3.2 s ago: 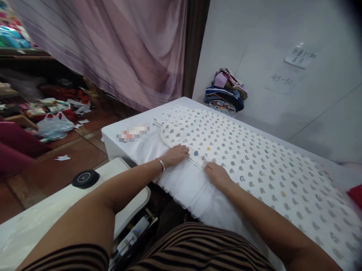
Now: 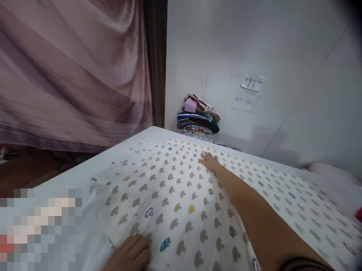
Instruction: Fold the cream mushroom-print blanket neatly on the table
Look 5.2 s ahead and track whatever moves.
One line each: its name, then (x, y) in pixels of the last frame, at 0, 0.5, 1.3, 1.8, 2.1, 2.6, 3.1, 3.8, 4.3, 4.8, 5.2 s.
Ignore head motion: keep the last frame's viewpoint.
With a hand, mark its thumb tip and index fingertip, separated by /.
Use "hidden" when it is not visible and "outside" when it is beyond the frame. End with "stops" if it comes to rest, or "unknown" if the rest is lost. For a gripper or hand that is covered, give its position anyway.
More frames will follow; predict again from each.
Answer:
cream mushroom-print blanket: (233, 182) (225, 189) (241, 187) (241, 200) (241, 208) (237, 207) (234, 202) (218, 182) (213, 178) (210, 178) (208, 176)
right hand: (199, 159)/(201, 154) (218, 165)/(220, 160) (210, 184)/(208, 174) (188, 239)/(183, 214) outside/(171, 237) outside/(155, 267) outside (137, 177)/(135, 177) (138, 178)/(137, 180) (140, 174)/(138, 175) (138, 174)/(134, 176)

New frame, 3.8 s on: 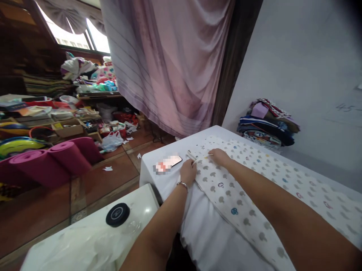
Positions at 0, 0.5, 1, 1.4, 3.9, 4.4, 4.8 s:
cream mushroom-print blanket: (291, 187) (285, 180) (281, 180) (279, 178) (314, 210) (295, 204) (313, 222)
right hand: (212, 156)/(209, 156) (211, 157)/(209, 159) (212, 155)/(210, 156) (210, 155)/(206, 155) outside unknown

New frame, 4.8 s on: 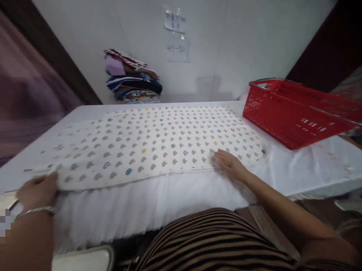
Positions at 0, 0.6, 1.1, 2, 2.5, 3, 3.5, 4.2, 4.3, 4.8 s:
cream mushroom-print blanket: (167, 139) (167, 141) (168, 139) (170, 135) (171, 134) (174, 132) (172, 133) (174, 132) stops
right hand: (219, 161)/(213, 156) (207, 169)/(205, 171) (212, 169)/(211, 172) (237, 166)/(232, 166) (245, 163)/(241, 164) (252, 161)/(248, 163) (265, 151)/(267, 149) (264, 155)/(260, 152) (260, 158)/(255, 158) (257, 161)/(254, 163)

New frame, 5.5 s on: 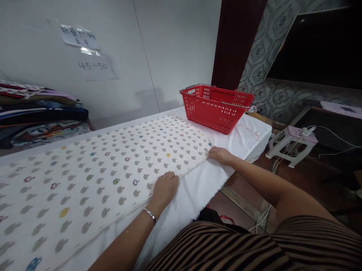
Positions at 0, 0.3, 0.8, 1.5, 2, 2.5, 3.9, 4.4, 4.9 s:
cream mushroom-print blanket: (111, 166) (110, 166) (107, 168) (104, 177) (127, 163) (114, 171) (100, 174) (101, 174) (112, 172)
left hand: (177, 180)/(177, 182) (177, 180)/(178, 181) (177, 180)/(178, 182) (185, 184)/(184, 184) (172, 194)/(171, 197) (89, 245)/(95, 244) outside outside unknown
right hand: (210, 156)/(209, 159) (210, 154)/(208, 156) (210, 145)/(212, 142) (194, 162)/(188, 154) (188, 177)/(178, 170) (140, 215)/(134, 217) (107, 239)/(108, 244) (107, 243)/(98, 257) (101, 246)/(99, 255)

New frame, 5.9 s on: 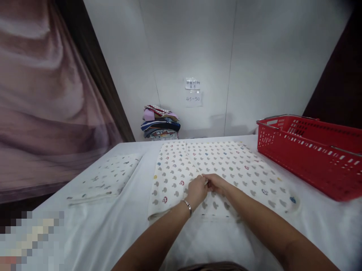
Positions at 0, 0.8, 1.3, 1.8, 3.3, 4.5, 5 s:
cream mushroom-print blanket: (209, 169) (209, 167) (207, 172) (206, 168) (227, 173) (230, 175) (232, 173)
left hand: (204, 185)/(206, 184) (175, 204)/(176, 197) (154, 210)/(156, 206) (176, 197)/(179, 193) (194, 208)/(199, 208) (194, 209)/(192, 202) (193, 211)/(193, 199)
right hand: (202, 175)/(203, 181) (196, 161)/(199, 162) (202, 163)/(204, 162) unknown

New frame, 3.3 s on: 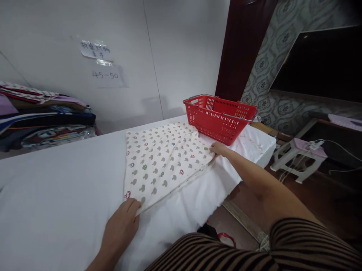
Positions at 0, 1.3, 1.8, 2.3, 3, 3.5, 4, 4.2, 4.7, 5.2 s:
cream mushroom-print blanket: (164, 158) (167, 159) (168, 157) (168, 157) (140, 166) (104, 75) (112, 159) (113, 165) (115, 172) (109, 174)
left hand: (133, 213)/(141, 208) (132, 215)/(130, 207) (131, 218)/(129, 204) (128, 216)/(132, 205) outside outside (17, 223)/(23, 216) (12, 252)/(23, 242) outside/(15, 263) (152, 192)/(145, 179)
right hand: (210, 153)/(210, 151) (212, 153)/(212, 149) (215, 151)/(214, 145) (214, 147)/(213, 145) (206, 130)/(206, 128) (171, 27)/(172, 21) (165, 148)/(167, 147) (169, 160)/(171, 160) (170, 170)/(173, 170) (160, 162)/(160, 162)

